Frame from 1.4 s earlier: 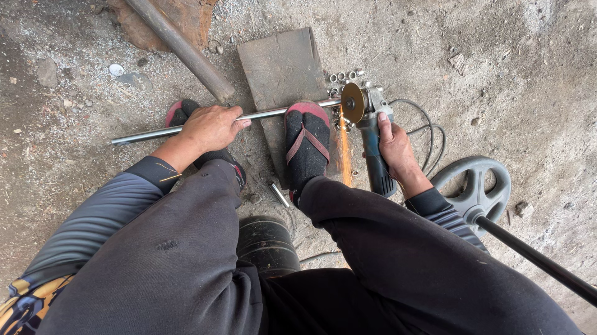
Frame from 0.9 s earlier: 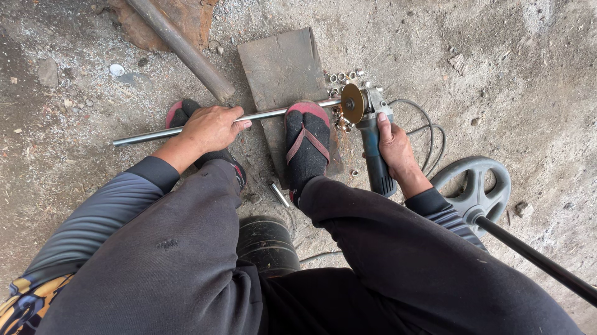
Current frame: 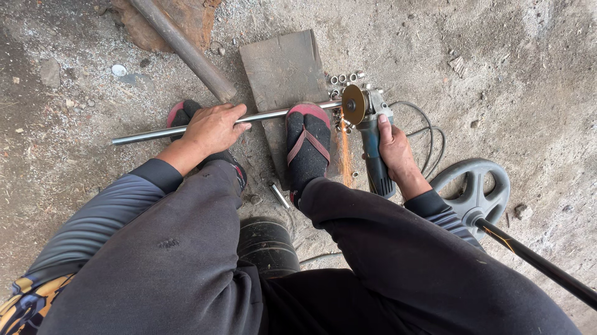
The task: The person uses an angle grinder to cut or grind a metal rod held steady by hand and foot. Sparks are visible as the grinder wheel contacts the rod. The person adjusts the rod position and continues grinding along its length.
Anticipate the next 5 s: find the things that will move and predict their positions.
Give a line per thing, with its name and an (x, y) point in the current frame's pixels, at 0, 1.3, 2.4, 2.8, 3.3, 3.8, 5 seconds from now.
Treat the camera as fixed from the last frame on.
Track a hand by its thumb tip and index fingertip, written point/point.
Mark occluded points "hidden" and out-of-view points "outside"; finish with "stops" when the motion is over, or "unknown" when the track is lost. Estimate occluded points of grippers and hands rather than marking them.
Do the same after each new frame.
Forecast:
right hand: (384, 115)/(370, 131) (383, 115)/(370, 132) (373, 120)/(370, 139) (383, 119)/(373, 134) stops

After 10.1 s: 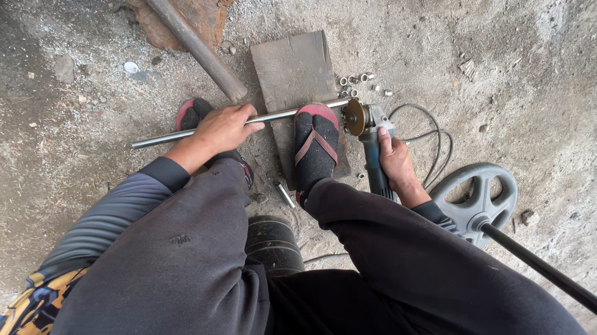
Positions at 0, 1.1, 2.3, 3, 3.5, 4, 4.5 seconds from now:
right hand: (384, 129)/(376, 146) (393, 119)/(381, 136) stops

